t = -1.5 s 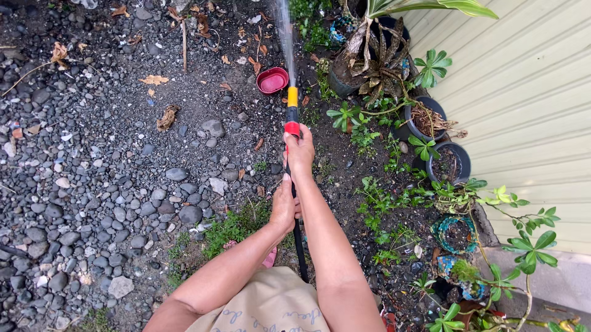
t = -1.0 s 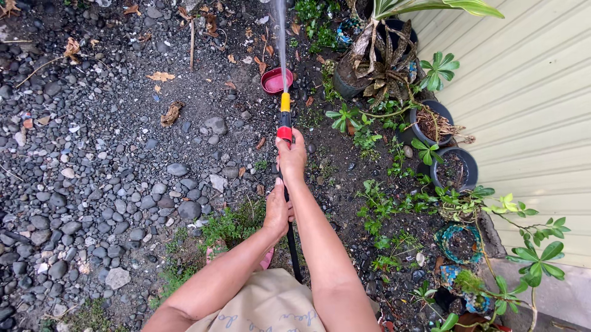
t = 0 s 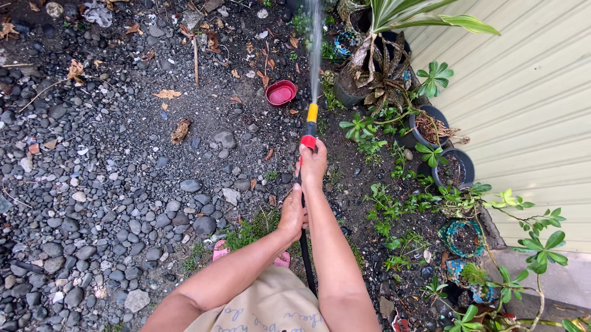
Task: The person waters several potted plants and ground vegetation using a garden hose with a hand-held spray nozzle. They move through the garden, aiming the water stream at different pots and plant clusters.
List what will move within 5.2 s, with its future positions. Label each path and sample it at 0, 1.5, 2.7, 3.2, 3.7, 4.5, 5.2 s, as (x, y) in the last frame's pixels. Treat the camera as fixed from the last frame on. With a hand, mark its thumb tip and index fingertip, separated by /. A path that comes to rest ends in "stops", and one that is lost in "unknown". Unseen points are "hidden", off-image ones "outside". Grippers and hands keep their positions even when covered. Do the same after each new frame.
black garden hose with red and yellow spray nozzle: (308, 141) (319, 131) (317, 139) (318, 147) (306, 144) (303, 143) (306, 147)
left hand: (296, 184)/(308, 197) (309, 176)/(319, 193) (307, 183)/(317, 200) (305, 187)/(315, 205) (296, 186)/(308, 200) (300, 189)/(314, 195) (296, 193)/(309, 203)
right hand: (302, 145)/(312, 140) (313, 135)/(321, 129) (310, 144)/(319, 137) (311, 148)/(320, 144) (299, 148)/(308, 142) stops

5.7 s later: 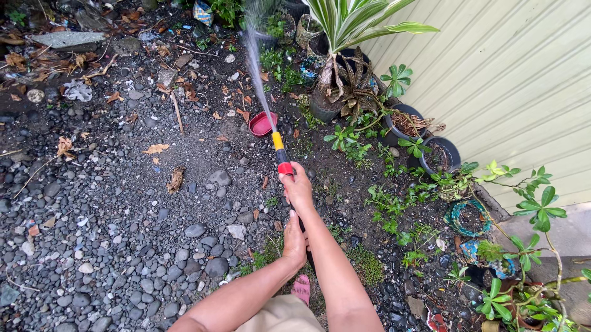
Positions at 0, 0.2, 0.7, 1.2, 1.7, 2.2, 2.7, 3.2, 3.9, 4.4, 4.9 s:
black garden hose with red and yellow spray nozzle: (285, 168) (294, 169) (292, 169) (333, 189) (352, 204) (371, 218) (391, 226) (377, 225) (328, 195) (332, 198) (331, 208)
left hand: (290, 212)/(305, 218) (295, 211)/(309, 221) (297, 212)/(311, 219) (327, 228)/(337, 243) (346, 243)/(354, 259) (366, 255)/(373, 272) (379, 261)/(384, 278) (375, 260)/(383, 277) (338, 239)/(352, 249) (335, 238)/(348, 244) (341, 249)/(355, 256)
right hand: (280, 177)/(289, 164) (288, 175)/(296, 166) (287, 175)/(294, 165) (326, 191)/(334, 186) (345, 206)/(349, 202) (367, 217)/(368, 216) (385, 225)/(386, 224) (373, 223)/(371, 222) (326, 199)/(329, 189) (329, 201)/(331, 195) (330, 209)/(332, 204)

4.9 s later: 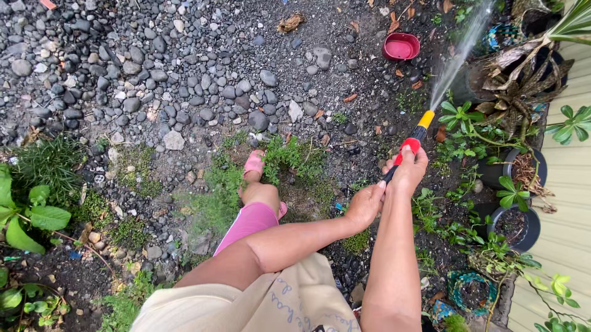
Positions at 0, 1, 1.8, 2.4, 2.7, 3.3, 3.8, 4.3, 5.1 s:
black garden hose with red and yellow spray nozzle: (411, 146) (350, 74) (261, 16) outside (236, 3) (194, 13) (220, 24) (221, 45) (222, 55)
left hand: (382, 183)/(385, 201) (334, 134)/(346, 149) (258, 87)/(275, 106) (239, 81)/(253, 102) (227, 81)/(241, 104) (200, 93)/(221, 115) (218, 105)/(236, 129) (220, 110)/(235, 132) (220, 116)/(234, 137)
right hand: (408, 146)/(412, 145) (344, 83)/(355, 70) (254, 24)/(268, 10) (233, 9)/outside (226, 12)/outside (186, 27)/(207, 2) (210, 38)/(233, 12) (216, 51)/(226, 40) (221, 59)/(230, 51)

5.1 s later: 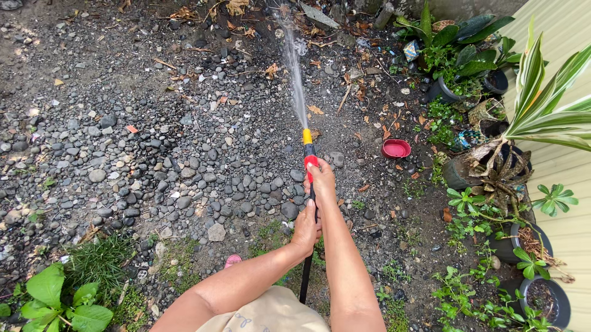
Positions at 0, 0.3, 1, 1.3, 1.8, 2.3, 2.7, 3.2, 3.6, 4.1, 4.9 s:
black garden hose with red and yellow spray nozzle: (310, 161) (316, 143) (321, 146) (313, 145) (315, 147) (298, 158) (300, 157) (306, 154) (316, 145) (311, 144) (295, 152)
left hand: (309, 201)/(319, 216) (312, 193)/(322, 208) (311, 193)/(320, 210) (308, 194)/(321, 210) (305, 193)/(316, 210) (299, 200)/(308, 215) (299, 198)/(308, 214) (303, 197)/(312, 213) (306, 192)/(317, 206) (305, 193)/(318, 206) (295, 197)/(308, 211)
right hand: (309, 164)/(310, 159) (314, 150)/(320, 136) (318, 152)/(326, 140) (309, 151)/(317, 138) (310, 152)/(318, 142) (296, 160)/(298, 158) (298, 158)/(300, 155) (303, 157)/(305, 150) (312, 149)/(322, 139) (307, 150)/(314, 136) (293, 157)/(296, 148)

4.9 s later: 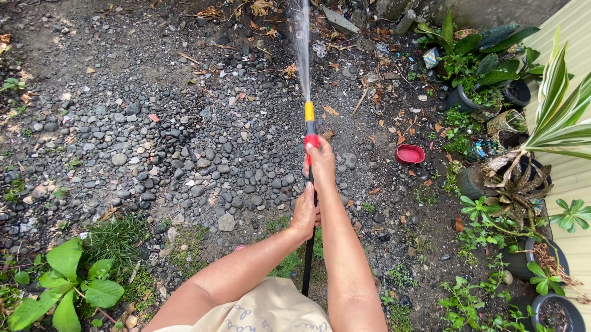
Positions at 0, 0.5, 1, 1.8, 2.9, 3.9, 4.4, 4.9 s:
black garden hose with red and yellow spray nozzle: (311, 141) (312, 147) (317, 134) (317, 130) (317, 148) (408, 207) (415, 216) (413, 214)
left hand: (308, 184)/(320, 199) (308, 185)/(317, 202) (311, 179)/(320, 195) (310, 179)/(322, 193) (313, 191)/(323, 206) (383, 240)/(381, 258) (387, 247)/(388, 264) (382, 243)/(382, 259)
right hand: (309, 145)/(312, 138) (310, 147)/(311, 144) (314, 138)/(319, 129) (311, 135)/(320, 123) (314, 152)/(318, 145) (403, 208)/(409, 205) (409, 216)/(415, 214) (409, 213)/(412, 212)

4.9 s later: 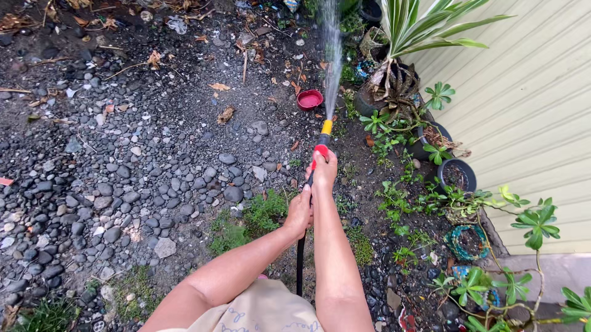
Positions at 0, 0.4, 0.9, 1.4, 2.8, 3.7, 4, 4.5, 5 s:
black garden hose with red and yellow spray nozzle: (320, 151) (312, 150) (309, 143) (292, 131) (285, 136) (299, 139) (301, 137) (305, 138) (304, 117)
left hand: (306, 188)/(312, 202) (298, 186)/(303, 203) (290, 177)/(296, 195) (280, 170)/(288, 186) (276, 175)/(284, 193) (282, 173)/(290, 190) (289, 175)/(293, 193) (291, 174)/(296, 191) (288, 147)/(293, 164)
right hand: (317, 152)/(320, 149) (310, 150)/(314, 148) (307, 141)/(311, 142) (290, 133)/(298, 130) (281, 140)/(289, 135) (296, 140)/(303, 139) (299, 139)/(304, 138) (304, 139)/(308, 138) (303, 119)/(307, 120)

